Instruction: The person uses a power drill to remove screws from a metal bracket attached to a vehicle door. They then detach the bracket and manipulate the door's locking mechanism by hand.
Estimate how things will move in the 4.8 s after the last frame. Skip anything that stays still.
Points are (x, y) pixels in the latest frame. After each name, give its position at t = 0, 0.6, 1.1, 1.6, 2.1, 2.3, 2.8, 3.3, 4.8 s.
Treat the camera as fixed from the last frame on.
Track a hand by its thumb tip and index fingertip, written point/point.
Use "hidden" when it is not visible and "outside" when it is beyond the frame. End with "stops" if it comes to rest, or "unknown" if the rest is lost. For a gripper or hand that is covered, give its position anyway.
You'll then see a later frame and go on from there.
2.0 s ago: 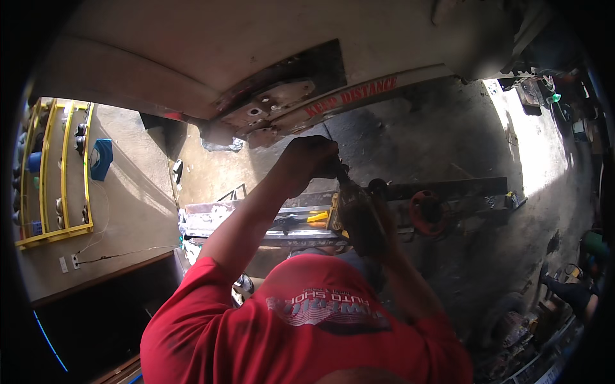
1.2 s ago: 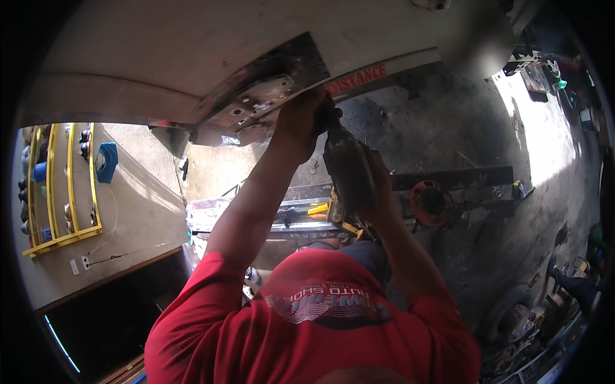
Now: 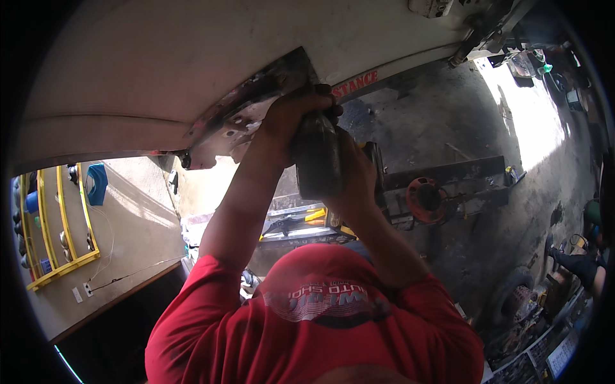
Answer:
gray cordless impact driver: (317, 154) (322, 155) (321, 152) (319, 155) (320, 152) (322, 150) (324, 139) (340, 171) (316, 268)
left hand: (326, 101)/(330, 94) (330, 97)/(334, 91) (319, 102)/(323, 94) (335, 132)/(331, 111) (335, 129)/(332, 107) (336, 126)/(331, 104) (303, 67)/(321, 74) (322, 101)/(339, 110) (264, 223)/(262, 227)
right hand: (310, 168)/(329, 131) (312, 163)/(330, 128) (312, 164)/(332, 125) (311, 166)/(336, 119) (313, 165)/(336, 115) (315, 160)/(336, 112) (318, 154)/(340, 110) (334, 180)/(348, 151) (313, 273)/(310, 248)

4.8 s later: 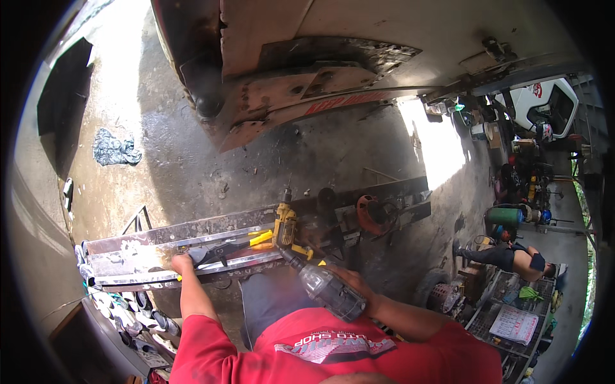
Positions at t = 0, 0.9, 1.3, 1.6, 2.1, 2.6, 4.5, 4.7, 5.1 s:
gray cordless impact driver: (330, 290) (362, 258) (371, 232) (354, 208) (357, 164) (366, 155) (341, 157) (348, 148) (361, 141)
left hand: (184, 252)/(181, 257) (307, 187)/(315, 185) (328, 134)/(331, 129) (322, 92)/(328, 92) (300, 55)/(308, 52) (302, 52)/(312, 50) unknown
right hand: (322, 297)/(318, 268) (364, 232)/(338, 238) (350, 244)/(349, 210) (338, 228)/(341, 184) (339, 176)/(339, 142) (337, 181)/(335, 146) (325, 173)/(322, 130) (331, 167)/(338, 119) (346, 154)/(355, 86)

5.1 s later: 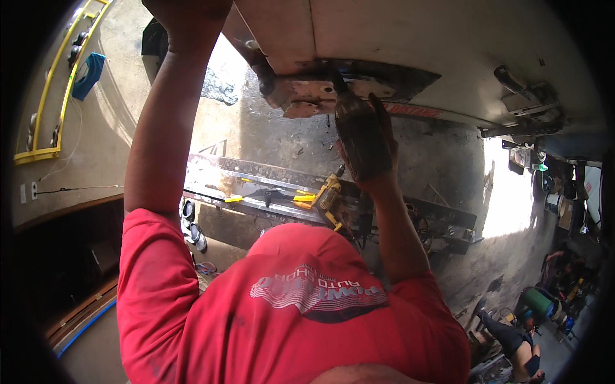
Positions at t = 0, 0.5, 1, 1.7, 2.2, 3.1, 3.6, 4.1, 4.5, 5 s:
gray cordless impact driver: (361, 136) (360, 150) (360, 228) (357, 254) (323, 253) (339, 235) (370, 225) (366, 183) (386, 161) (378, 161)
right hand: (345, 141)/(370, 97) (350, 148)/(360, 117) (345, 236)/(355, 212) (344, 261)/(342, 244) (314, 257)/(325, 230) (331, 240)/(343, 216) (355, 228)/(376, 202) (360, 184)/(383, 166) (376, 161)/(404, 143) (369, 160)/(394, 143)

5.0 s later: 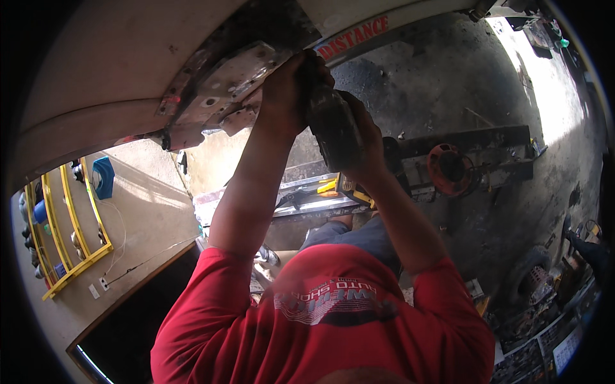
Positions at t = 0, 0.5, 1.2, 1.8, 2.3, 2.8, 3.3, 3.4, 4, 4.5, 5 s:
gray cordless impact driver: (334, 129) (333, 126) (333, 131) (330, 124) (336, 152) (362, 219) (357, 232) (346, 232) (347, 250) (388, 240) (385, 232)
left hand: (302, 53)/(320, 60) (317, 55)/(324, 61) (331, 72)/(329, 66) (327, 61)/(326, 55) (300, 77)/(324, 87) (257, 189)/(254, 187) (277, 195)/(272, 195) (276, 194)/(271, 194) (278, 188)/(286, 180) (295, 174)/(306, 173) (293, 143)/(305, 146)
right hand: (325, 132)/(340, 95) (323, 130)/(338, 94) (322, 129)/(335, 95) (319, 128)/(336, 86) (331, 153)/(341, 118) (365, 197)/(349, 198) (349, 227)/(351, 208) (341, 229)/(341, 207) (336, 258)/(335, 218) (378, 243)/(374, 209) (367, 233)/(371, 193)

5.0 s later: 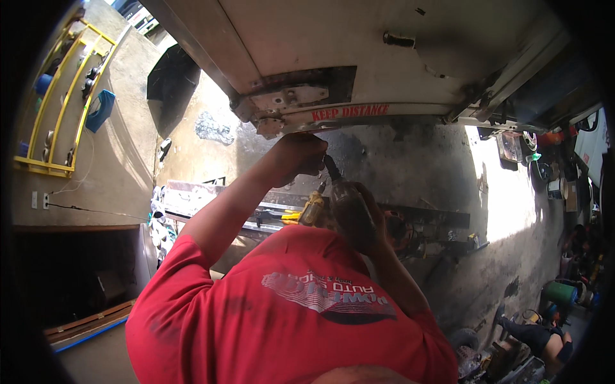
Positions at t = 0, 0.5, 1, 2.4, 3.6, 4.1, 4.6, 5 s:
gray cordless impact driver: (352, 213) (332, 138) (347, 126) (348, 134) (353, 214) (368, 222) (376, 219) (378, 225)
left hand: (322, 142)/(324, 149) (331, 82)/(338, 91) (340, 74)/(349, 82) (363, 90)/(362, 90) (333, 112)/(326, 86) (324, 106)/(327, 95) (326, 117)/(323, 114) (297, 96)/(299, 99)
right hand: (339, 213)/(351, 184) (324, 147)/(347, 119) (335, 134)/(357, 108) (358, 125)/(351, 114) (341, 220)/(349, 197) (357, 229)/(368, 207) (390, 221)/(382, 206) (363, 233)/(369, 214)

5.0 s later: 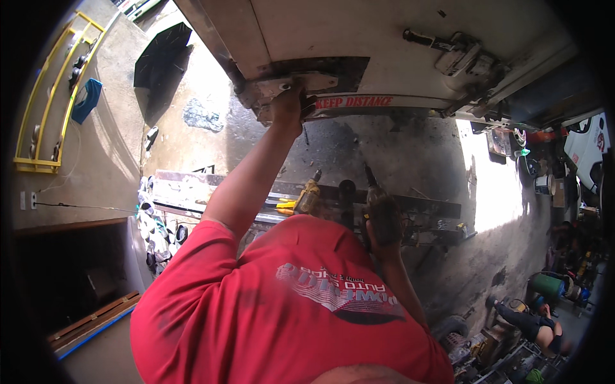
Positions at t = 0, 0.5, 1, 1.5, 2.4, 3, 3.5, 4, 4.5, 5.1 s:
gray cordless impact driver: (382, 215) (382, 215) (386, 218) (387, 219) (381, 212) (379, 217) (380, 212) (377, 210) (373, 207) (369, 199)
left hand: (302, 84)/(303, 87) (299, 77)/(301, 81) (296, 84)/(300, 87) (302, 93)/(308, 90) (309, 87)/(311, 88) (305, 84)/(297, 86) (299, 79)/(308, 89) (301, 91)/(305, 100) (302, 98)/(295, 102) (295, 127)/(297, 128)
right hand: (367, 223)/(373, 204) (368, 224)/(373, 207) (371, 228)/(378, 210) (373, 229)/(381, 209) (367, 223)/(371, 206) (367, 228)/(370, 214) (366, 223)/(370, 207) (366, 223)/(370, 207) (361, 221)/(367, 203) (357, 213)/(365, 190)

